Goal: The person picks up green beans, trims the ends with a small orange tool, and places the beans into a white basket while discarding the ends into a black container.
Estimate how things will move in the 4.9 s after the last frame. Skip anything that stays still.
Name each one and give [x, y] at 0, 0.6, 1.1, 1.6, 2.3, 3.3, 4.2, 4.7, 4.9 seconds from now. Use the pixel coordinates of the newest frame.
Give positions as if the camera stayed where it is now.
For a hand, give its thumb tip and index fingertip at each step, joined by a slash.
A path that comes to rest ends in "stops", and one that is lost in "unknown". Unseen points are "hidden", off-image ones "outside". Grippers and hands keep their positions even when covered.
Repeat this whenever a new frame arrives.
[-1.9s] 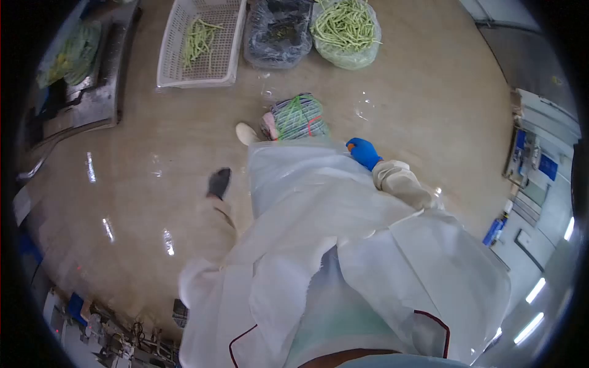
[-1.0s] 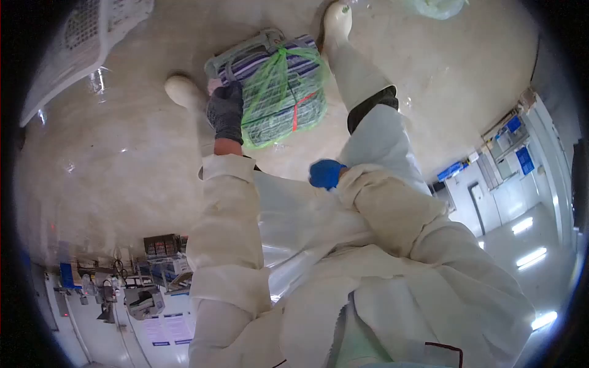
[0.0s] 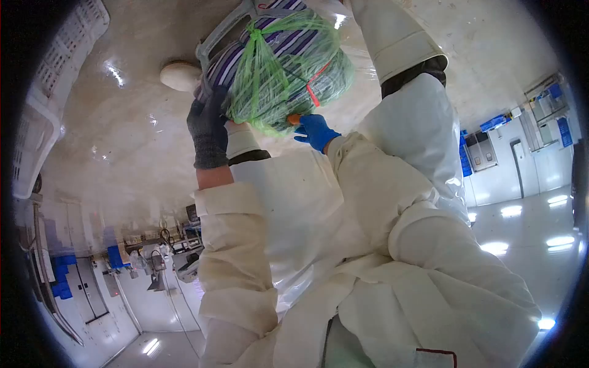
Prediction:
small orange trimming tool: [294, 119] [294, 119] [305, 103] [291, 112] [285, 97] hidden hidden outside outside
left hand: [222, 100]/[211, 84] [222, 94]/[214, 83] [221, 96]/[211, 84] [220, 91]/[212, 84] [224, 88]/[217, 82] [57, 85]/[55, 74] [288, 72]/[243, 53] [83, 303]/[73, 293] [73, 180]/[62, 188]
right hand: [297, 118]/[294, 118] [292, 121]/[300, 121] [302, 104]/[307, 86] [291, 113]/[297, 92] [287, 98]/[288, 95] [193, 85]/[194, 72] outside outside [231, 365]/outside

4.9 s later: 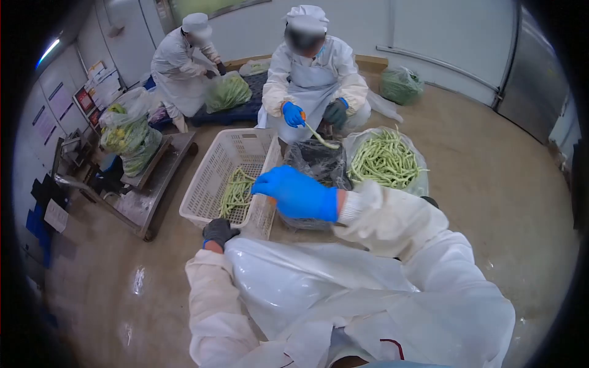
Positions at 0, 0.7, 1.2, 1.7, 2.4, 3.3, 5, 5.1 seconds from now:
bunch of green beans: hidden hidden hidden hidden hidden [397, 150] [323, 171] [318, 177]
small orange trimming tool: [245, 180] [313, 235] [272, 167] [330, 136] [380, 182] [397, 157] [323, 177] [317, 184]
left hand: [237, 230]/[227, 227] [305, 212]/[299, 210] [297, 218]/[293, 214] [303, 212]/[299, 207] [309, 215]/[301, 212] [312, 211]/[305, 208] [297, 169]/[303, 164] [311, 171]/[309, 162]
right hand: [275, 195]/[256, 189] [293, 212]/[257, 220] [263, 192]/[232, 190] [334, 135]/[325, 126] [382, 179]/[382, 163] [395, 157]/[397, 152] [321, 174]/[318, 172] [315, 182]/[311, 178]

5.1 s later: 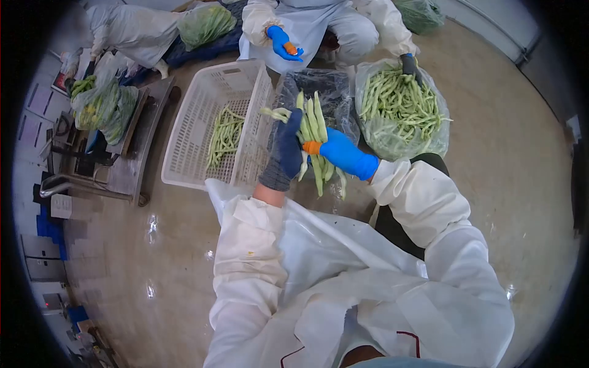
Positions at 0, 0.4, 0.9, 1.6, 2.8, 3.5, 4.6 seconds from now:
bunch of green beans: [313, 136] [306, 136] [307, 134] [293, 131] [242, 133] [261, 130] [275, 131]
small orange trimming tool: [312, 147] [317, 133] [313, 149] [336, 121] [339, 117] [322, 120] [332, 114]
left hand: [302, 128]/[300, 114] [283, 115]/[292, 109] [307, 128]/[308, 118] [306, 142]/[296, 134] [231, 117]/[229, 109] [250, 115]/[253, 104] [281, 121]/[280, 108]
right hand: [308, 146]/[303, 137] [313, 131]/[310, 127] [309, 147]/[301, 136] [333, 121]/[326, 105] [338, 108]/[335, 98] [321, 122]/[313, 111] [333, 114]/[330, 108]

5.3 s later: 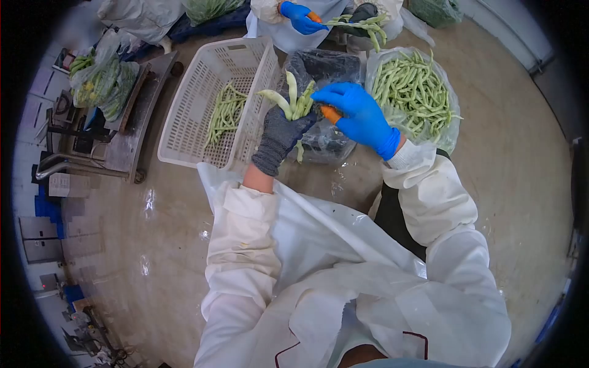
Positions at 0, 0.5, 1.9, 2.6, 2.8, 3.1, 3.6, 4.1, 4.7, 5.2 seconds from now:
bunch of green beans: [293, 109] [297, 112] [244, 105] [227, 113] [206, 115] [297, 111] [205, 123] [224, 114] [295, 135] [282, 113]
small orange trimming tool: [329, 114] [326, 116] [342, 110] [315, 130] [336, 106] [325, 120] [329, 109] [332, 100] [328, 120] [331, 98]
left hand: [315, 119]/[305, 106] [317, 130]/[300, 102] [240, 92]/[229, 86] [215, 96]/[205, 94] [214, 97]/[200, 97] [313, 118]/[306, 108] [171, 114]/[171, 101] [228, 99]/[221, 86] [313, 139]/[314, 128] [301, 112]/[294, 94]
right hand: [327, 111]/[315, 96] [323, 119]/[317, 107] [339, 110]/[338, 111] [311, 128]/[304, 132] [333, 109]/[331, 102] [326, 120]/[324, 110] [354, 110]/[355, 108] [331, 98]/[327, 90] [329, 120]/[323, 115] [327, 99]/[320, 101]

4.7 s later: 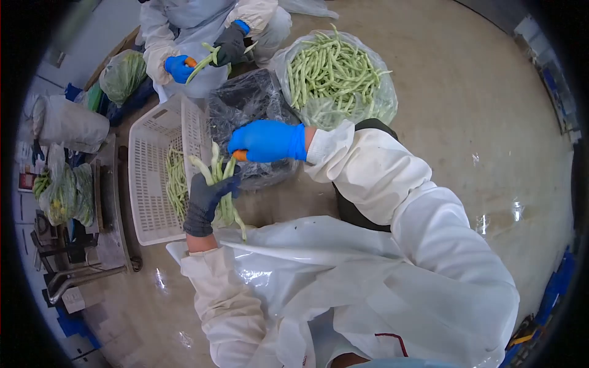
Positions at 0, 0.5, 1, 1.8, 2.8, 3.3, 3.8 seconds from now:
bunch of green beans: [219, 184] [198, 172] [172, 184] [177, 181] [193, 168] [194, 167] [201, 178]
small orange trimming tool: [240, 155] [231, 137] [233, 157] [229, 162] [240, 135] [236, 136] [232, 137]
left hand: [235, 180]/[233, 168] [212, 163]/[201, 149] [157, 173]/[153, 164] [164, 171]/[160, 163] [204, 165]/[196, 165] [207, 165]/[196, 164] [201, 167]/[199, 157]
right hand: [240, 156]/[235, 153] [227, 140]/[223, 144] [230, 158]/[219, 144] [223, 165]/[221, 165] [237, 135]/[233, 134] [231, 137]/[228, 133] [226, 138]/[222, 144]

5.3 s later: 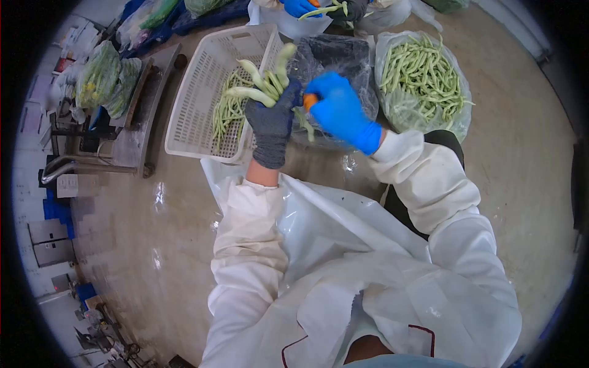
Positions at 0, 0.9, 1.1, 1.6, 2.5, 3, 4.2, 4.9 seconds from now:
bunch of green beans: [271, 90] [269, 108] [254, 106] [249, 108] [242, 106] [283, 88] [260, 98] [266, 88]
single green bean: hidden [258, 88] [243, 85] [277, 108] [311, 46] hidden hidden hidden
small orange trimming tool: [311, 101] [325, 104] [336, 85] [321, 104] [358, 66] [330, 95] [321, 92] [346, 78]
left hand: [291, 86]/[285, 80] [250, 88]/[263, 72] [237, 84]/[245, 73] [236, 83]/[236, 78] [250, 83]/[249, 79] [300, 97]/[294, 91] [250, 80]/[249, 67] [282, 94]/[274, 91]
right hand: [310, 98]/[308, 92] [321, 106]/[309, 100] [332, 85]/[326, 77] [322, 106]/[309, 98] [352, 62]/[347, 60] [325, 93]/[318, 74] [316, 97]/[306, 82] [339, 78]/[332, 70]

